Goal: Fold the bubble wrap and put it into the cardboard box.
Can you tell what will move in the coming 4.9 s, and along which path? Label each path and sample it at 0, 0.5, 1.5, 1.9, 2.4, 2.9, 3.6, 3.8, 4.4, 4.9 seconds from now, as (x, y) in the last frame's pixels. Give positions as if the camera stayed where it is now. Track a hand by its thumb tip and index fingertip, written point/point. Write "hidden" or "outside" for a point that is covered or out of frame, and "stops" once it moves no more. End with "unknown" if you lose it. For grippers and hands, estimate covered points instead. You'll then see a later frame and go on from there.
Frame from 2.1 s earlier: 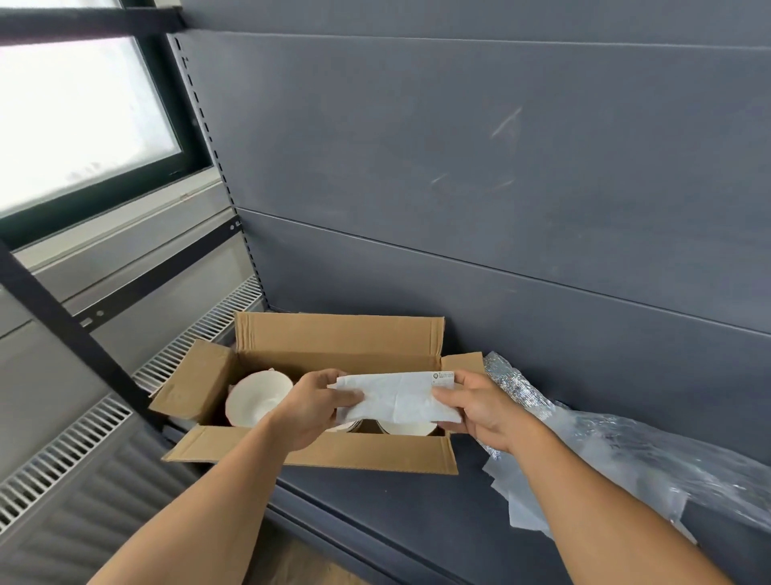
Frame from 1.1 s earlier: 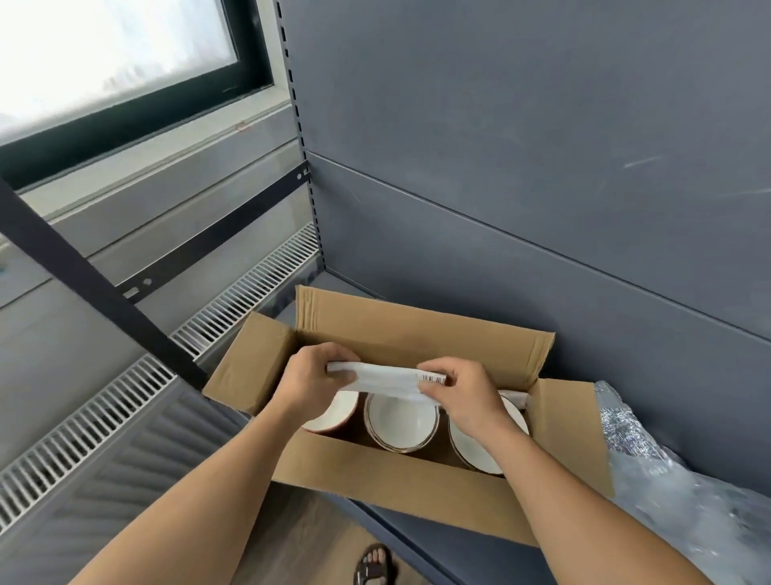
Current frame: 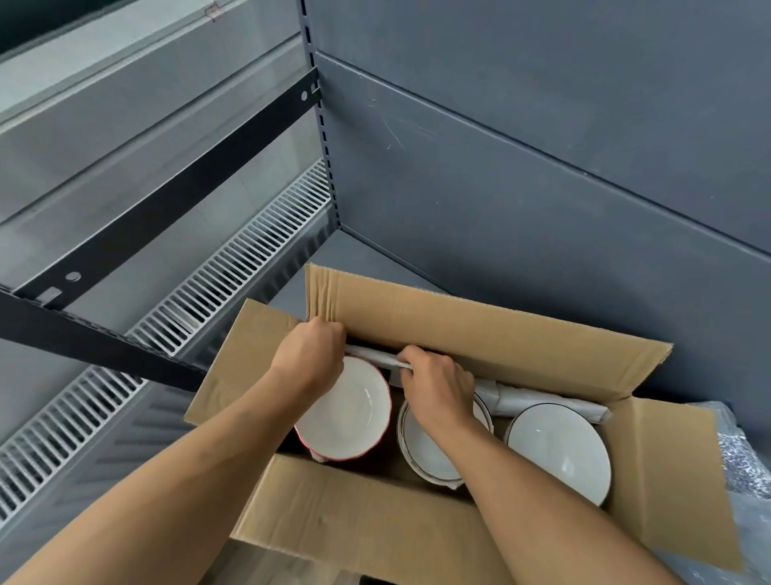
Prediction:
white bubble wrap piece with printed label: (376, 358) (378, 368) (392, 369) stops
left hand: (331, 340)/(335, 350) (355, 341)/(350, 365) (514, 423)/(495, 430) (761, 575)/(714, 572) outside outside outside outside outside outside
right hand: (411, 360)/(400, 351) (404, 378)/(394, 377) (570, 445)/(570, 450) outside outside outside outside outside outside outside

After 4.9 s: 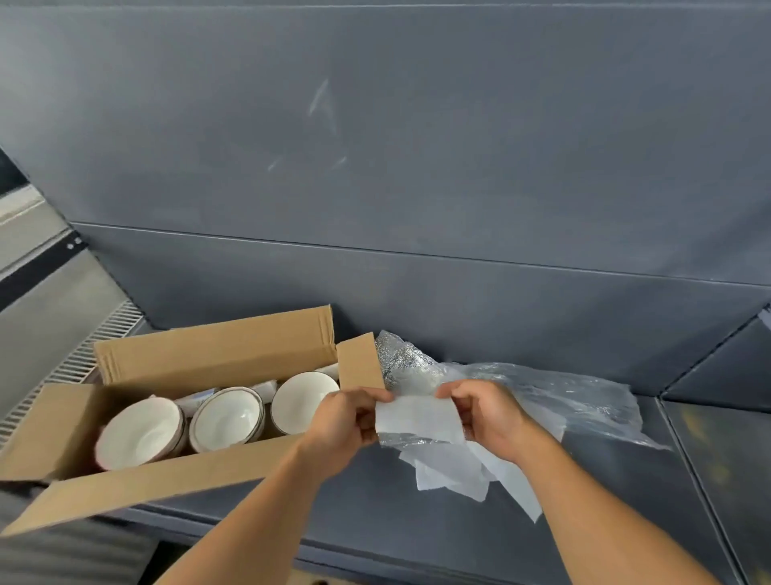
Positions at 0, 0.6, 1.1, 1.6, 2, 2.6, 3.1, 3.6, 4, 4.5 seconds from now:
small silver-backed bubble wrap piece: (419, 420) (357, 402) (319, 397) (273, 389) (209, 393) (119, 410) (74, 408) (76, 410) stops
left hand: (377, 409)/(393, 402) (337, 406)/(341, 394) (298, 402)/(309, 389) (270, 404)/(269, 385) (219, 406)/(220, 398) (120, 427)/(115, 415) (73, 435)/(68, 423) (101, 465)/(88, 450) (74, 448)/(79, 440) (73, 448)/(81, 436)
right hand: (448, 395)/(432, 397) (378, 396)/(374, 379) (354, 391)/(336, 382) (305, 392)/(296, 372) (252, 388)/(250, 383) (160, 403)/(153, 394) (114, 399)/(102, 394) (106, 407)/(98, 408) (107, 406)/(94, 410) (107, 403)/(104, 416)

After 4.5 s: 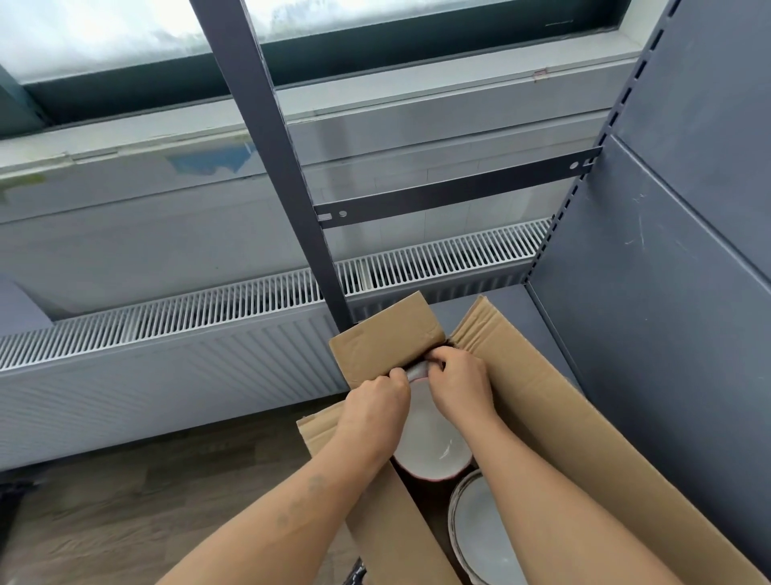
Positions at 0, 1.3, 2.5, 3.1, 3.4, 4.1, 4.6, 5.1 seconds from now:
small silver-backed bubble wrap piece: (416, 370) (410, 377) (388, 427) hidden hidden hidden hidden hidden
left hand: (384, 392)/(397, 381) (411, 403)/(406, 390) (509, 568)/(494, 542) outside outside outside outside unknown
right hand: (436, 360)/(424, 366) (427, 370)/(423, 387) outside outside outside outside outside unknown

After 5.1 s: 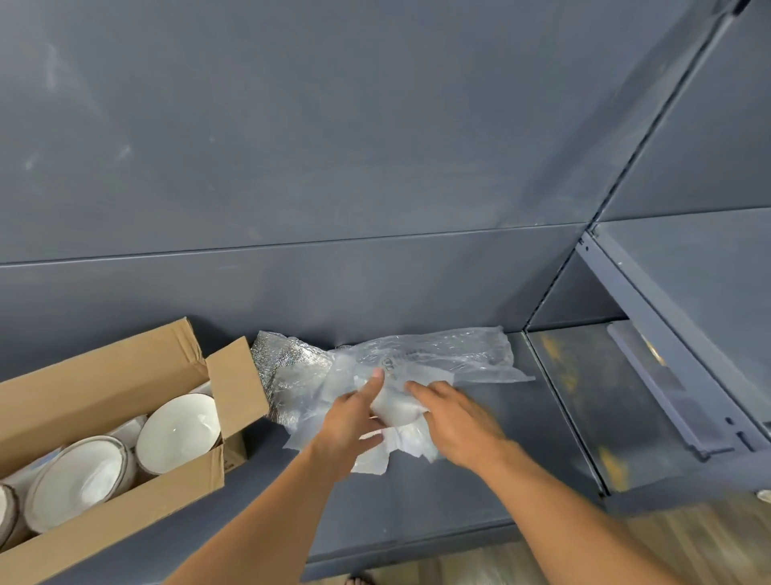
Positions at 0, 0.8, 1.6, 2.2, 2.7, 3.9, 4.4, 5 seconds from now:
white bubble wrap sheet: (400, 408) (229, 468) (72, 521) (11, 534) outside outside outside outside
left hand: (388, 373)/(389, 395) (176, 483)/(186, 473) outside/(1, 531) outside outside outside outside outside
right hand: (432, 407)/(407, 377) (268, 452)/(261, 431) (123, 482)/(131, 476) (67, 500)/(56, 490) (41, 528)/(32, 500) outside outside outside

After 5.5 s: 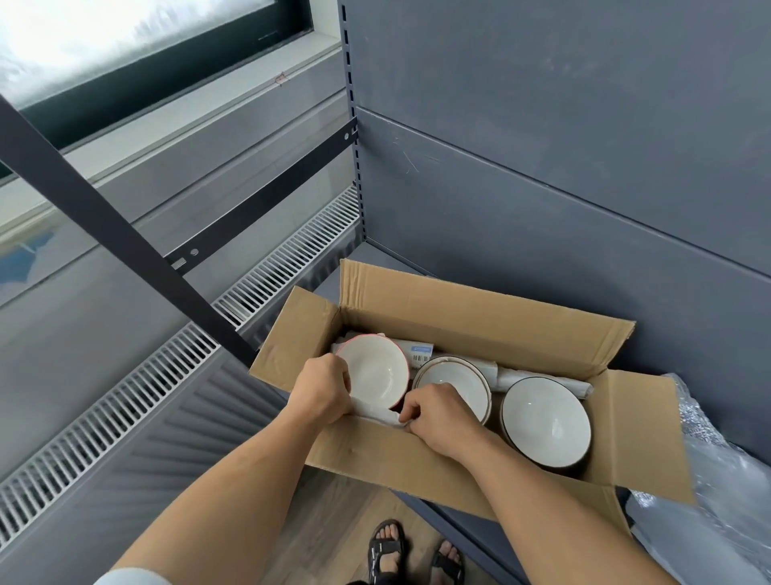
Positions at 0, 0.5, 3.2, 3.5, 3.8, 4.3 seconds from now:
white bubble wrap sheet: (376, 414) (376, 416) (410, 420) stops
left hand: (344, 402)/(349, 393) (329, 390)/(352, 397) (398, 399)/(389, 405) (488, 420)/(478, 429) (606, 475)/(589, 478) outside
right hand: (410, 424)/(399, 420) (413, 419)/(396, 420) (473, 416)/(491, 430) (535, 436)/(540, 461) (647, 495)/(667, 539) outside

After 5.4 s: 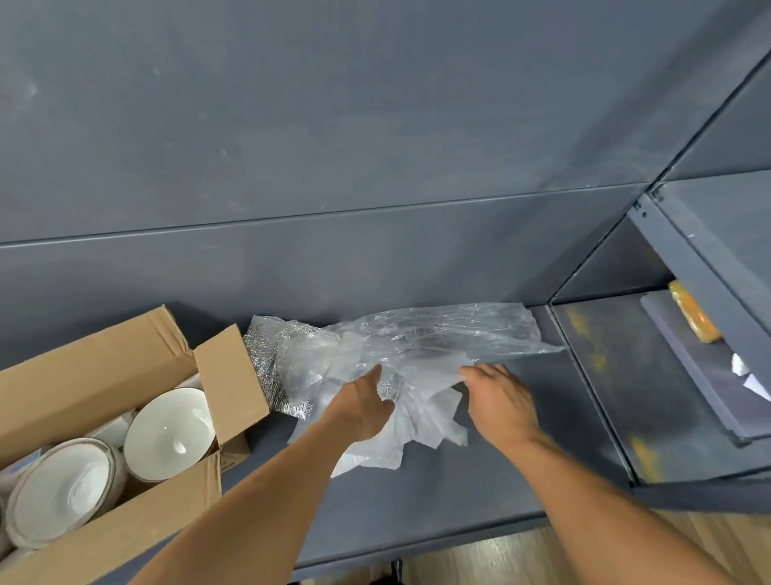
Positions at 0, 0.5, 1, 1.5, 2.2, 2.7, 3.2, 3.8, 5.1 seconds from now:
white bubble wrap sheet: (431, 376) (412, 384) (267, 412) (103, 498) (27, 495) outside outside (56, 531) (65, 537)
left hand: (386, 397)/(375, 359) (380, 392)/(363, 393) (222, 437)/(231, 422) (28, 481)/(68, 489) outside outside outside (18, 547)/(33, 535) outside/(2, 530)
right hand: (484, 387)/(465, 376) (462, 359)/(472, 366) (321, 401)/(309, 398) (164, 421)/(155, 448) (83, 463)/(81, 453) (39, 461)/(24, 477) (27, 499)/(14, 497) (97, 511)/(93, 505) (124, 503)/(135, 510)

